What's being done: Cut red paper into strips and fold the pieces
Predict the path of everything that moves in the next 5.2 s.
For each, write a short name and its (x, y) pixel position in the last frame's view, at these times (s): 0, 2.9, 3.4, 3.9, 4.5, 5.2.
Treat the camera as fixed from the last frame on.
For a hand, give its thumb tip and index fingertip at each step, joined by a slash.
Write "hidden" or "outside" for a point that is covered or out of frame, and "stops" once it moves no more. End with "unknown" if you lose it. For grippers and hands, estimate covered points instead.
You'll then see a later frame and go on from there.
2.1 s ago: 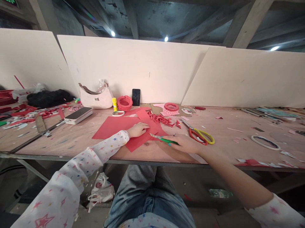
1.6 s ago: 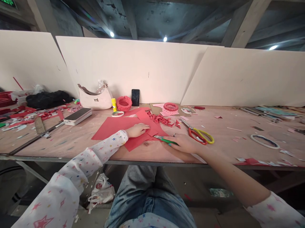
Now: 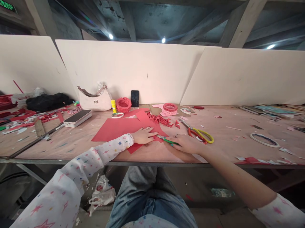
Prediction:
large red paper sheet: (138, 129) hidden hidden (127, 128) stops

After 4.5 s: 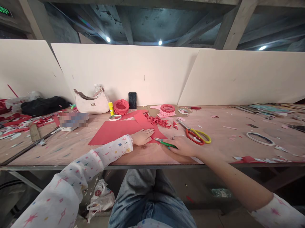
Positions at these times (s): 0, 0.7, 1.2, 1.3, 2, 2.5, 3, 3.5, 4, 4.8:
green utility knife: (166, 144) (165, 143) (165, 141) (165, 141) (162, 138) (161, 136) (162, 136) (162, 135) (166, 137) (166, 137)
small red paper strip: hidden hidden hidden hidden hidden hidden (145, 122) (145, 122) (149, 128) (149, 123)
left hand: (152, 138)/(155, 132) (151, 138)/(154, 132) (151, 138)/(153, 131) (151, 138)/(153, 132) (152, 138)/(152, 131) (152, 138)/(152, 131) (152, 138)/(153, 131) (152, 138)/(152, 131) (148, 128)/(146, 134) (147, 125)/(144, 126)
right hand: (169, 146)/(162, 141) (170, 145)/(161, 140) (169, 143)/(161, 139) (170, 143)/(161, 139) (167, 140)/(159, 136) (166, 138)/(160, 134) stops

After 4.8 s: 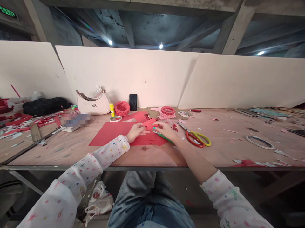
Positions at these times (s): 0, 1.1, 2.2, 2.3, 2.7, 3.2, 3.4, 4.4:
small red paper strip: (150, 125) (155, 130) (151, 129) (151, 129) (151, 129) (151, 130) (151, 130) (154, 131)
left hand: (148, 126)/(145, 127) (152, 134)/(154, 134) (152, 130)/(151, 130) (152, 129)/(151, 130) (152, 131)/(152, 131) (152, 131)/(152, 131) (152, 131)/(151, 132) (151, 131)/(149, 133)
right hand: (155, 128)/(152, 124) (154, 128)/(152, 128) (153, 128)/(151, 130) (153, 128)/(151, 130) (153, 128)/(153, 130) (153, 128)/(153, 131) (153, 128)/(153, 131) (155, 128)/(152, 127)

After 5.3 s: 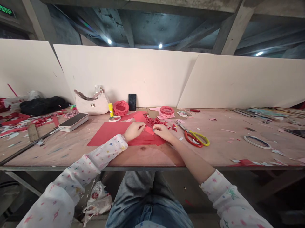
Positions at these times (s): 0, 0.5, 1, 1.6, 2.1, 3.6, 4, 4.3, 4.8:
left hand: (145, 126)/(142, 131) (147, 129)/(145, 134) (149, 130)/(148, 135) (145, 126)/(142, 131) (149, 130)/(150, 133) (150, 131)/(151, 136) (150, 130)/(150, 135) (149, 129)/(150, 134) (149, 127)/(150, 132)
right hand: (156, 131)/(155, 132) (154, 130)/(152, 130) (153, 132)/(153, 133) (155, 129)/(151, 129) (153, 129)/(152, 129) (152, 130)/(151, 130) (152, 129)/(153, 131) (153, 127)/(152, 127) (153, 126)/(151, 126)

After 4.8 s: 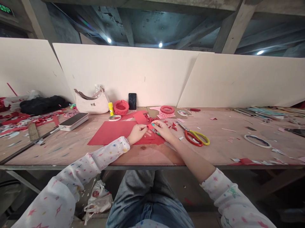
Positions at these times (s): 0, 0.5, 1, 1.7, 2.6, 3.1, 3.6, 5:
small red paper strip: (151, 127) (151, 127) (150, 130) (150, 130) (149, 129) (148, 130) (149, 130) (148, 134)
left hand: (150, 126)/(151, 131) (149, 127)/(151, 131) (149, 130)/(150, 131) (148, 129)/(149, 133) (148, 127)/(149, 128) (147, 132)/(148, 131) (148, 131)/(149, 133) (149, 130)/(147, 134)
right hand: (153, 125)/(152, 125) (155, 127)/(154, 128) (152, 132)/(153, 133) (152, 131)/(153, 133) (152, 128)/(153, 131) (151, 130)/(151, 132) (151, 129)/(148, 129) (150, 132)/(149, 131)

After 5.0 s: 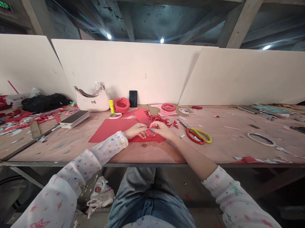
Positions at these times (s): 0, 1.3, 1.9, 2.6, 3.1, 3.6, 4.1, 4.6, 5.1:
right hand: (151, 129)/(151, 128) (152, 129)/(150, 128) (151, 130)/(150, 129) (152, 127)/(151, 127) (152, 129)/(151, 127) (153, 129)/(149, 127) (155, 126)/(150, 122) (153, 126)/(151, 126) (152, 126)/(153, 126)

